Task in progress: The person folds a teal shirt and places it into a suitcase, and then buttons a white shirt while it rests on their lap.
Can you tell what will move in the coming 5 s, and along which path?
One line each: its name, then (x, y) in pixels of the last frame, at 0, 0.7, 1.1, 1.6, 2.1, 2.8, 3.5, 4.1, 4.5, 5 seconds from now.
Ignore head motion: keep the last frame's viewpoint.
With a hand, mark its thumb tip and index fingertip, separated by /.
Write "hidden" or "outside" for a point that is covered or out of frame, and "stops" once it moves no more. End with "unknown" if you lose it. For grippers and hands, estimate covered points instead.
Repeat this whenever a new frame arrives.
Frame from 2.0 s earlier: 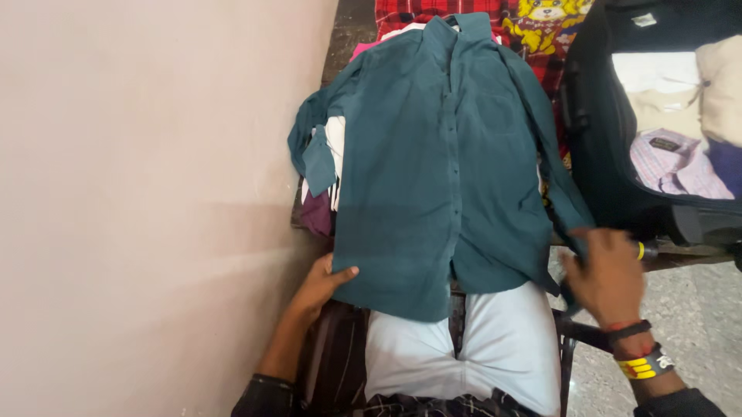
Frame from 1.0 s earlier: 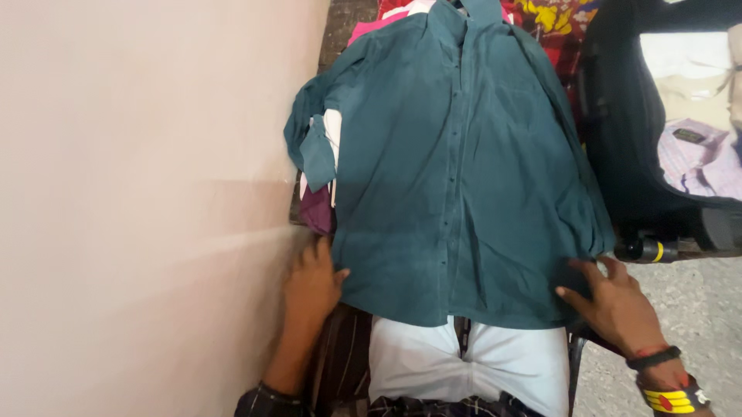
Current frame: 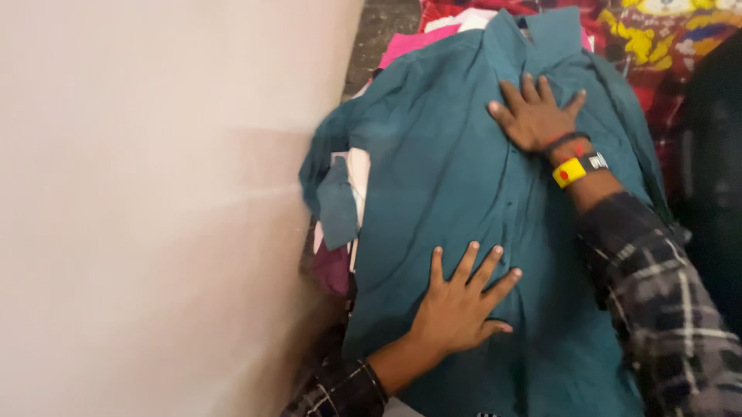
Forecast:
teal button-up shirt: (499, 220) (498, 225) (501, 226) (497, 244) (500, 230) (499, 243) (495, 237) (496, 242) (506, 252) (495, 250)
left hand: (510, 325)/(513, 268) (435, 182)/(416, 151) (446, 211)/(427, 171) (396, 301)/(358, 255) (353, 336)/(360, 327) (344, 344)/(329, 328) (439, 408)/(459, 385) outside/(472, 377) outside/(539, 405) outside
right hand: (489, 111)/(503, 85) (557, 146)/(565, 116) (544, 203)/(558, 162) (585, 397)/(616, 343) (636, 404)/(671, 365) outside/(669, 396) outside/(518, 380) outside/(623, 399) (613, 408)/(613, 392) (651, 397)/(674, 367)

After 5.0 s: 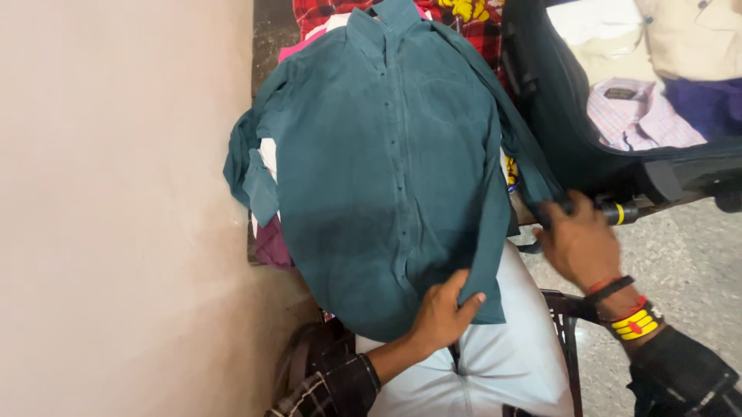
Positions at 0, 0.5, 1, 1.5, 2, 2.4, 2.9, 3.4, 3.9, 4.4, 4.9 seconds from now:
teal button-up shirt: (392, 168) (393, 161) (400, 165) (408, 160) (394, 146) (368, 152) (394, 156) (387, 147) (375, 160) (378, 171) (370, 157)
left hand: (481, 296)/(476, 277) (484, 294)/(481, 278) (476, 249)/(482, 249) (428, 73)/(430, 69) outside outside (430, 28)/(419, 15) outside (389, 210)/(376, 175) (286, 112)/(281, 123) outside
right hand: (529, 234)/(536, 207) (549, 228)/(558, 213) (593, 184)/(598, 183) (493, 241)/(516, 202) (512, 259)/(519, 249) (412, 286)/(415, 269) (416, 306)/(411, 296) (426, 311)/(416, 296) (425, 304)/(413, 280) stops

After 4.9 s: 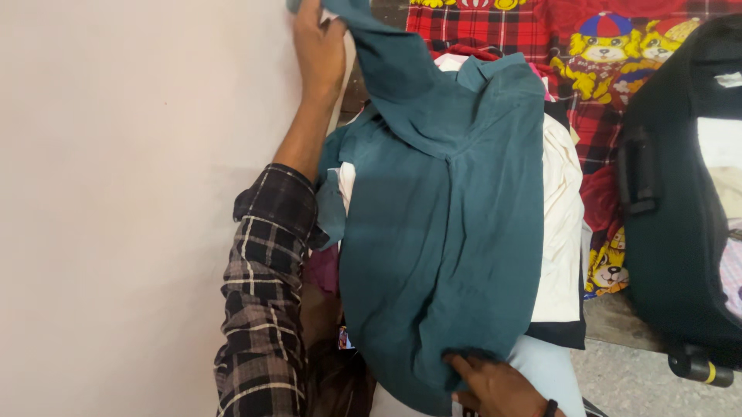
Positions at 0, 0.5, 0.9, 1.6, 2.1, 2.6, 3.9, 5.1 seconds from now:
teal button-up shirt: (441, 226) (426, 230) (435, 223) (464, 227) (442, 208) (454, 242) (452, 253) (457, 211)
left hand: (339, 19)/outside (538, 230)/(505, 169) (506, 397)/(510, 359) (473, 121)/(465, 117) (546, 152)/(522, 128) (527, 186)/(522, 151) (361, 273)/(353, 270) (353, 131)/(345, 125)
right hand: (459, 398)/(450, 357) (521, 267)/(489, 259) (508, 267)/(497, 260) (462, 356)/(459, 339) (468, 372)/(473, 368) (468, 377)/(482, 370) outside/(420, 392) (386, 359)/(405, 360)

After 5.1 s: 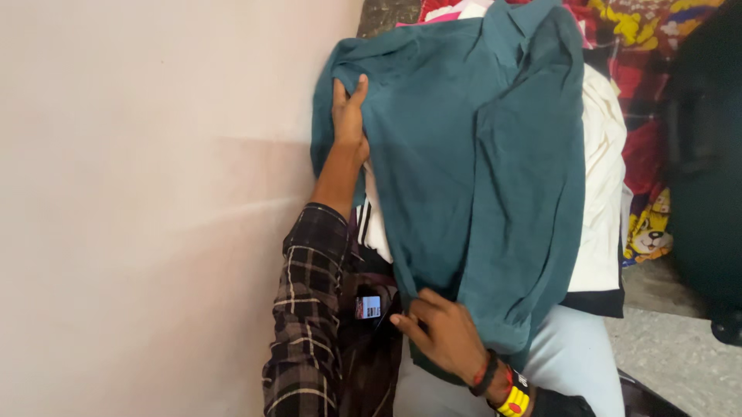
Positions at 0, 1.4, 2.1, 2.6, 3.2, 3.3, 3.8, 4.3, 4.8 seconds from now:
teal button-up shirt: (475, 168) (509, 193) (499, 200) (516, 204) (506, 210) (508, 211) (504, 208) (500, 212) (496, 208)
left hand: (364, 79)/(355, 74) (563, 64)/(527, 53) (483, 167)/(466, 138) (523, 210)/(526, 214) (494, 229)/(508, 231) (504, 224)/(511, 218) (450, 142)/(448, 128) (501, 48)/(503, 52) (483, 76)/(477, 82)
right hand: (394, 320)/(414, 321) (464, 354)/(464, 347) (498, 340)/(505, 327) (536, 339)/(524, 305) (515, 323)/(534, 323) (516, 340)/(526, 334) (476, 349)/(461, 334) (471, 373)/(443, 331) (449, 384)/(443, 335)

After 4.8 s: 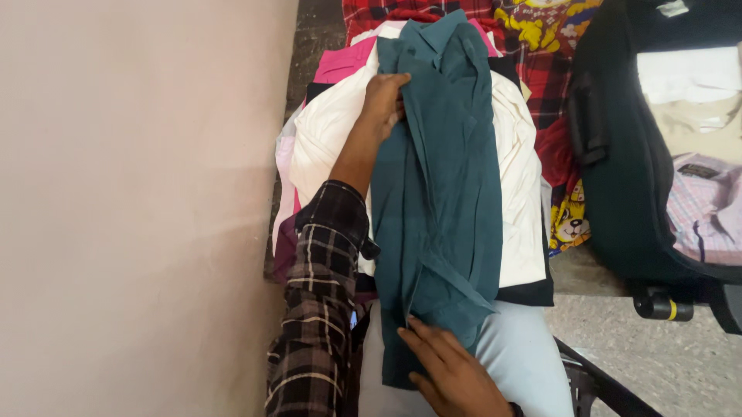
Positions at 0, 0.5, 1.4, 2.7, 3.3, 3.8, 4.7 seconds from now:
teal button-up shirt: (437, 197) (429, 185) (433, 185) (439, 218) (440, 235) (441, 248) (447, 203)
left hand: (407, 75)/(406, 80) (419, 254)/(403, 236) (397, 285)/(413, 275) (408, 330)/(413, 310) (423, 369)/(407, 331) (373, 342)/(414, 320) (394, 298)/(411, 277)
right hand: (415, 373)/(402, 327) (464, 292)/(473, 274) (450, 296)/(435, 290) (478, 321)/(466, 312) (488, 367)/(506, 323) (573, 334)/(523, 314) (500, 314)/(486, 279)

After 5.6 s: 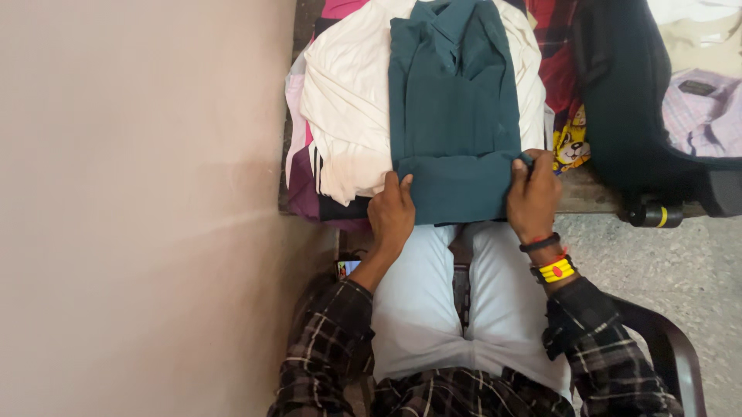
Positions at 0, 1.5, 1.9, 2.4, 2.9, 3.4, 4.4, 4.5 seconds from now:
teal button-up shirt: (454, 116) (461, 131) (463, 157) (465, 153) (458, 155) (455, 151) (471, 194) (471, 195)
left hand: (410, 176)/(400, 188) (409, 215)/(407, 205) (417, 191)/(405, 192) (420, 187)/(402, 183) (420, 218)/(426, 200) (435, 232)/(453, 213) (425, 185)/(403, 174) (425, 185)/(401, 173)
right hand: (519, 161)/(528, 158) (539, 208)/(537, 198) (542, 179)/(545, 192) (527, 169)/(546, 165) (531, 200)/(526, 185) (500, 238)/(512, 179) (528, 186)/(542, 176) (524, 185)/(543, 171)

